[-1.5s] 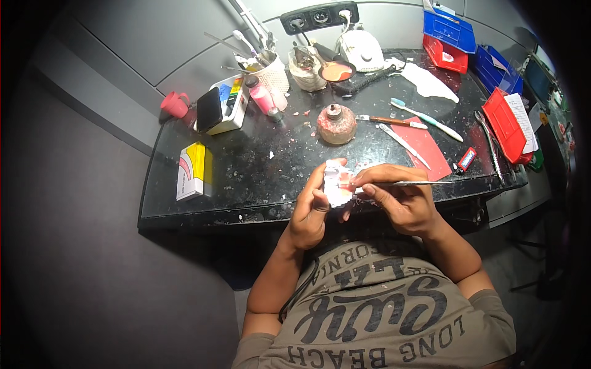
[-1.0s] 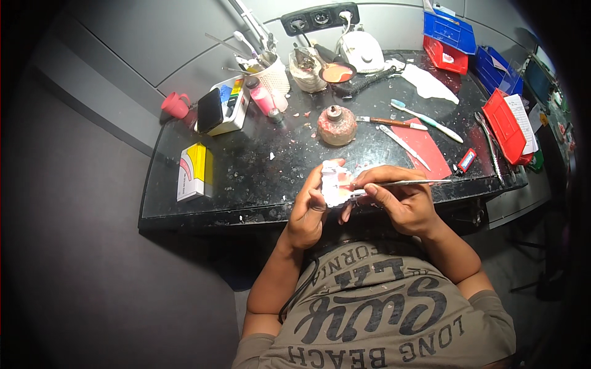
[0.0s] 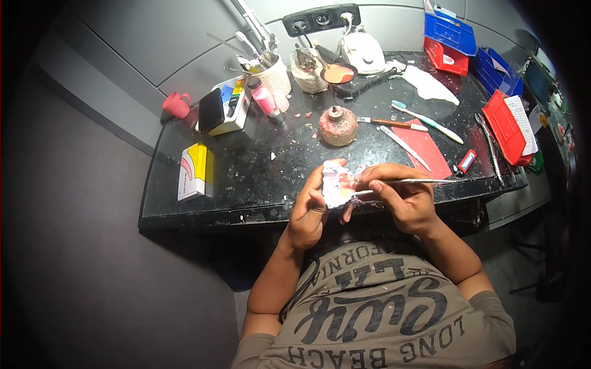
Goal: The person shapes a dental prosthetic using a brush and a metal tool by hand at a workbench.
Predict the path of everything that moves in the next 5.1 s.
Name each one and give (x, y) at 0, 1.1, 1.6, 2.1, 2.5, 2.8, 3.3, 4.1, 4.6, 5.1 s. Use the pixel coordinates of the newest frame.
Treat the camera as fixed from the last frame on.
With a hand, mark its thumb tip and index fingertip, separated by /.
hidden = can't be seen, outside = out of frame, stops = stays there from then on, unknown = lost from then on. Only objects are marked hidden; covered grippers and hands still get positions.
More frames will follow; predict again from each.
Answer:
white dental cast with pink wax: (338, 184) (342, 185) (339, 183) (337, 182) (325, 173) stops
thin metal wax carver: (404, 181) (404, 184) (435, 140) (400, 192) (433, 132) (416, 189) (380, 208) (381, 206) (386, 202) (440, 143)
left hand: (315, 190)/(341, 161) (320, 191)/(343, 162) (341, 205)/(328, 154) (346, 202)/(330, 156) (295, 181)/(309, 138) (319, 195)/(313, 145) (331, 200)/(317, 153) (333, 202)/(317, 154) (340, 201)/(315, 154) (330, 196)/(316, 147)
right hand: (374, 185)/(365, 184) (371, 188)/(364, 182) (417, 150)/(408, 152) (367, 189)/(360, 180) (412, 145)/(404, 145) (378, 177)/(375, 166) (349, 190)/(349, 178) (349, 189)/(349, 178) (356, 188)/(353, 178) (427, 143)/(412, 151)

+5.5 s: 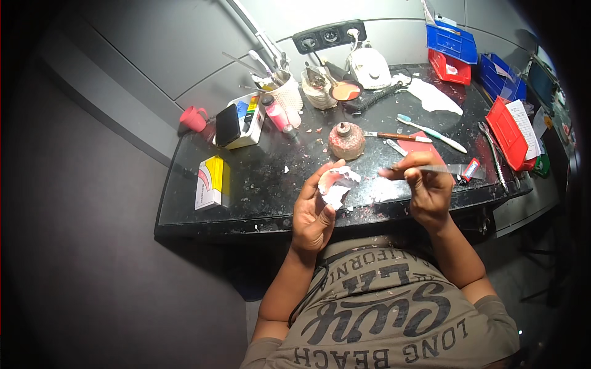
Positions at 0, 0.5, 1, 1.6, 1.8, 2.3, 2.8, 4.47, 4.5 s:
thin metal wax carver: (429, 169) (406, 186) (391, 205) (387, 213) (389, 211) (392, 201) (389, 203) (394, 159) (394, 159)
flat metal scalpel: (400, 149) (400, 149) (400, 149) (400, 149) (400, 149) (400, 149) (400, 149) (412, 156) (407, 165)
left hand: (334, 204)/(329, 161) (330, 204)/(334, 164) (325, 204)/(333, 165) (327, 202)/(334, 165) (327, 201)/(334, 165) (321, 192)/(333, 161) (325, 192)/(332, 162) (318, 196)/(331, 161) (319, 197)/(332, 161)
right hand: (409, 168)/(402, 165) (381, 174)/(374, 160) (367, 200)/(360, 187) (364, 200)/(356, 187) (364, 199)/(358, 186) (368, 200)/(363, 188) (364, 200)/(360, 191) (393, 167)/(394, 169) (389, 172)/(389, 171)

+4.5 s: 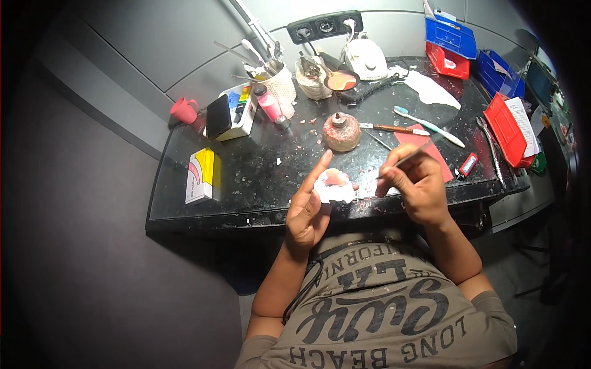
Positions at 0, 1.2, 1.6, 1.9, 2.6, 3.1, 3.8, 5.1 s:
white dental cast with pink wax: (334, 186) (334, 190) (332, 189) (333, 189) (333, 189) (333, 189) (333, 192) (310, 176)
flat metal scalpel: (406, 159) (381, 199) (380, 200) (381, 201) (381, 204) (383, 200) (387, 198) (421, 147)
right hand: (386, 165)/(387, 164) (361, 199)/(359, 187) (361, 200)/(359, 187) (361, 201)/(359, 188) (364, 203)/(360, 190) (365, 201)/(361, 189) (373, 202)/(364, 193) (420, 146)/(428, 148)

